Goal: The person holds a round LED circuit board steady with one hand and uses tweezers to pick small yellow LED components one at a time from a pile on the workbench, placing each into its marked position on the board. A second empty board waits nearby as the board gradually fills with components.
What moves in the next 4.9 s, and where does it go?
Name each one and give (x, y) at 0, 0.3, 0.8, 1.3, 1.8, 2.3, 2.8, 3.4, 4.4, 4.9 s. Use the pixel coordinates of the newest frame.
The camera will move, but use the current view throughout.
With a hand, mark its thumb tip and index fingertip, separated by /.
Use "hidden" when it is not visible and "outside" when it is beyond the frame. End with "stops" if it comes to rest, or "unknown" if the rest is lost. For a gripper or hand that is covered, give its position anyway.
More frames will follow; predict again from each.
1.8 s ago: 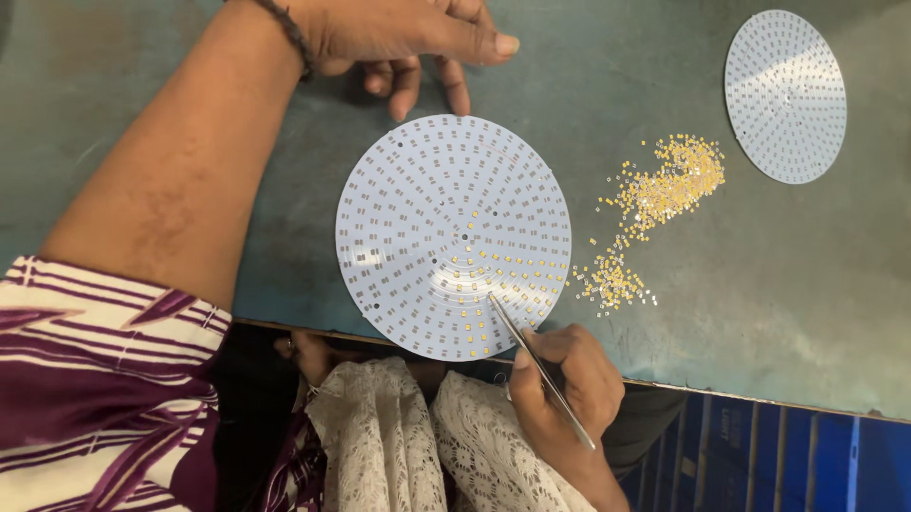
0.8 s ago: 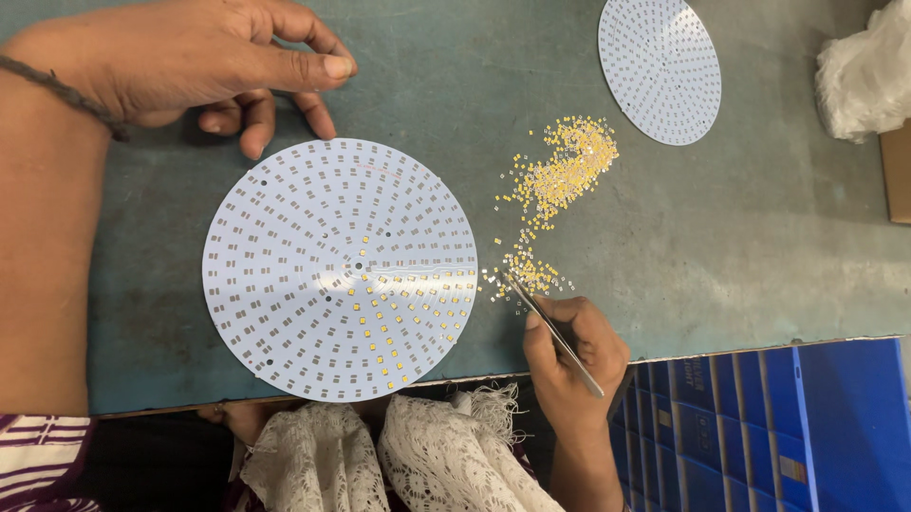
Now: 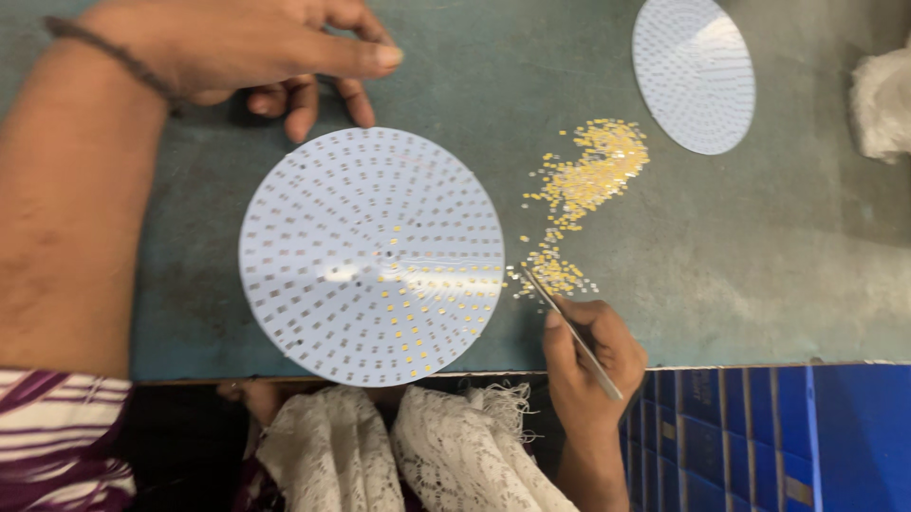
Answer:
metal tweezers: (574, 334) (489, 404) (552, 398) (584, 370) (577, 371) (573, 370) (536, 425) (517, 448) (576, 411) (547, 408)
round white LED circuit board: (379, 256) (378, 273) (381, 285) (390, 286) (386, 291) (383, 292) (385, 293) (384, 299) (390, 302) (383, 306)
left hand: (388, 62)/(385, 59) (379, 92)/(374, 81) (390, 99)/(391, 93) (399, 99)/(390, 93) (394, 105)/(385, 95) (395, 111)/(388, 100) (386, 112)/(380, 105) (393, 110)/(386, 114) (401, 111)/(396, 103) (388, 126)/(381, 108)
right hand: (553, 311)/(560, 307) (464, 384)/(481, 381) (522, 369)/(533, 367) (559, 351)/(568, 342) (556, 352)/(563, 343) (552, 349)/(561, 341) (512, 389)/(528, 398) (496, 414)/(511, 415) (543, 383)/(552, 382) (518, 396)/(533, 395)

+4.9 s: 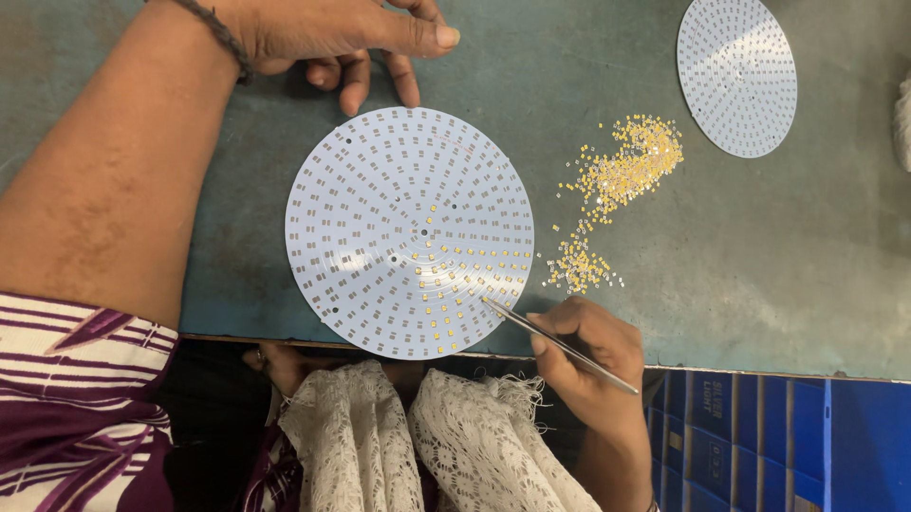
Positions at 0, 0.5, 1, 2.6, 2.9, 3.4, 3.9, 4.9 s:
metal tweezers: (561, 346) (635, 338) (620, 322) (580, 380) (575, 369) (540, 382) (600, 355) (584, 346)
round white LED circuit board: (416, 233) (415, 240) (421, 241) hidden (399, 261) (403, 244) (399, 242) (396, 239)
left hand: (440, 51)/(430, 42) (444, 52)/(440, 53) (452, 52)/(442, 57) unknown
right hand: (534, 333)/(549, 334) (600, 310)/(602, 306) (594, 298)/(600, 290) (554, 363)/(556, 359) (548, 353)/(556, 352) (512, 364)/(532, 368) (577, 334)/(583, 332) (564, 335)/(573, 325)

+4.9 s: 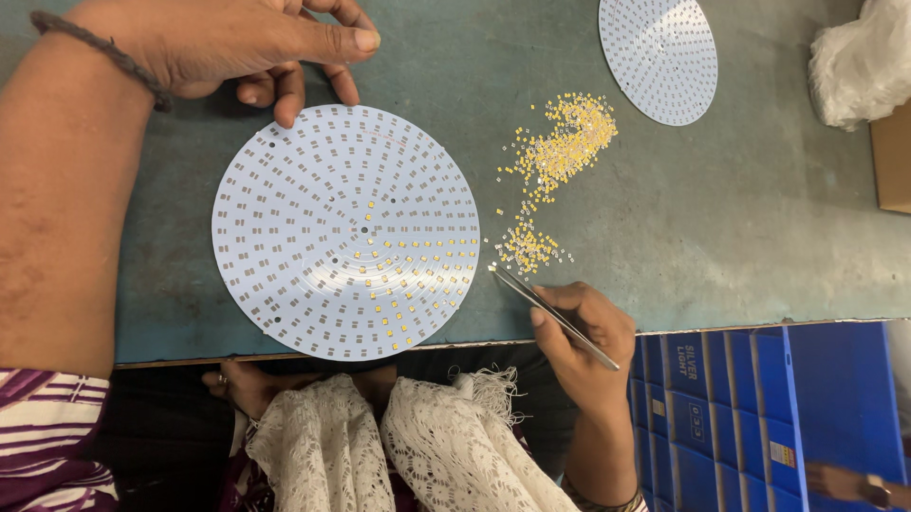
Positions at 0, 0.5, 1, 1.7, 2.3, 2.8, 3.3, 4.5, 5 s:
metal tweezers: (557, 319) (537, 345) (530, 341) (546, 310) (546, 320) (549, 309) (549, 315) (544, 305) (499, 359)
left hand: (362, 47)/(352, 39) (364, 54)/(344, 72) (359, 57)/(339, 72) (362, 44)/(358, 48) (355, 46)/(346, 35) (356, 45)/(349, 35) (352, 48)/(348, 41) (355, 50)/(355, 45) (359, 52)/(357, 49)
right hand: (536, 310)/(544, 299) (515, 335)/(530, 333) (506, 328)/(523, 328) (528, 296)/(536, 284) (530, 305)/(536, 298) (529, 296)/(536, 284) (523, 304)/(530, 298) (525, 291)/(529, 285) (474, 334)/(491, 338)

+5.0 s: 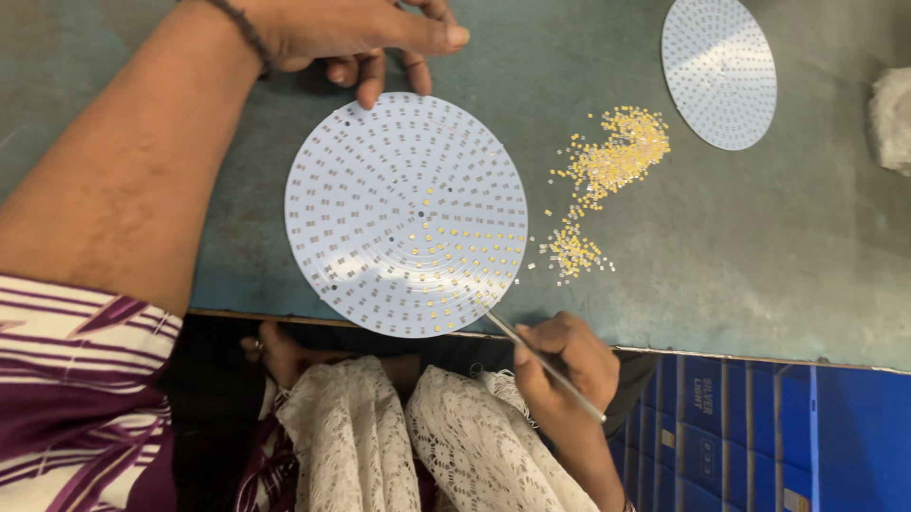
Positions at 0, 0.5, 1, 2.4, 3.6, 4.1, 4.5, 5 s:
metal tweezers: (544, 364) (525, 363) (646, 316) (609, 343) (598, 323) (596, 326) (597, 328) (589, 343)
round white LED circuit board: (413, 215) (412, 210) hidden (410, 202) (417, 196) stops
left hand: (451, 47)/(442, 45) (452, 46)/(422, 67) unknown
right hand: (521, 335)/(537, 342) (505, 340)/(523, 348) (637, 294)/(641, 295) (588, 323)/(601, 325) (576, 301)/(586, 303) (576, 307)/(588, 304) (578, 308)/(589, 305) (565, 319)/(578, 323)

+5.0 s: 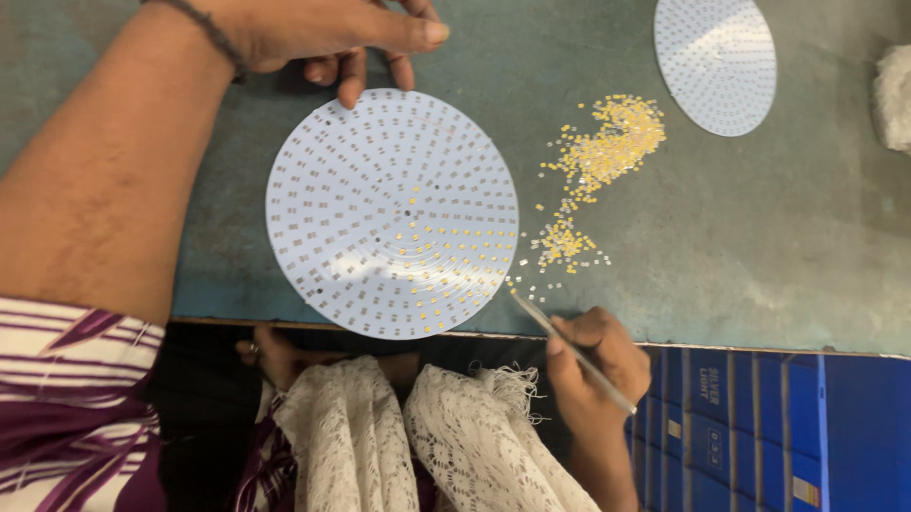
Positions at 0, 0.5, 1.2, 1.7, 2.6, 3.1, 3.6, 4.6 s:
metal tweezers: (572, 353) (518, 376) (569, 350) (572, 349) (519, 376) (504, 379) (596, 327) (517, 392)
left hand: (432, 40)/(420, 44) (433, 39)/(407, 54) (427, 40)/(408, 47) (425, 36)/(411, 43) (432, 39)/(399, 69) (427, 37)/(398, 59) (428, 31)/(422, 33) (448, 35)/(408, 67)
right hand: (548, 329)/(561, 334) (494, 351)/(516, 361) (548, 326)/(563, 331) (551, 322)/(566, 327) (498, 347)/(518, 359) (488, 349)/(506, 356) (579, 305)/(592, 306) (494, 367)/(511, 371)

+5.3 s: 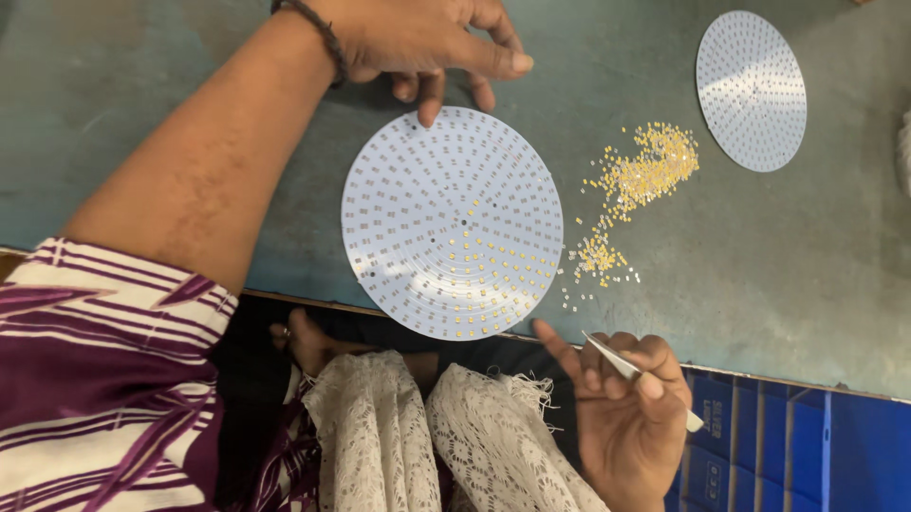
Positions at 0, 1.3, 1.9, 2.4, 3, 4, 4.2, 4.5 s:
metal tweezers: (642, 380) (712, 203) (712, 277) (646, 329) (636, 322) (525, 308) (521, 307) (588, 338)
round white LED circuit board: (457, 223) (426, 214) (435, 208) (444, 205) (447, 208) (457, 236) (456, 237) (451, 247)
left hand: (510, 62)/(496, 51) (491, 53)/(479, 68) (499, 47)/(496, 56) (514, 47)/(505, 60) (518, 55)/(513, 56) (515, 63)/(482, 71) (511, 63)/(476, 65) (501, 56)/(472, 70)
right hand: (645, 378)/(628, 376) (728, 191)/(699, 199) (707, 275)/(692, 269) (625, 304)/(630, 302) (617, 304)/(629, 302) (503, 288)/(520, 292) (499, 286)/(517, 290) (566, 321)/(577, 321)

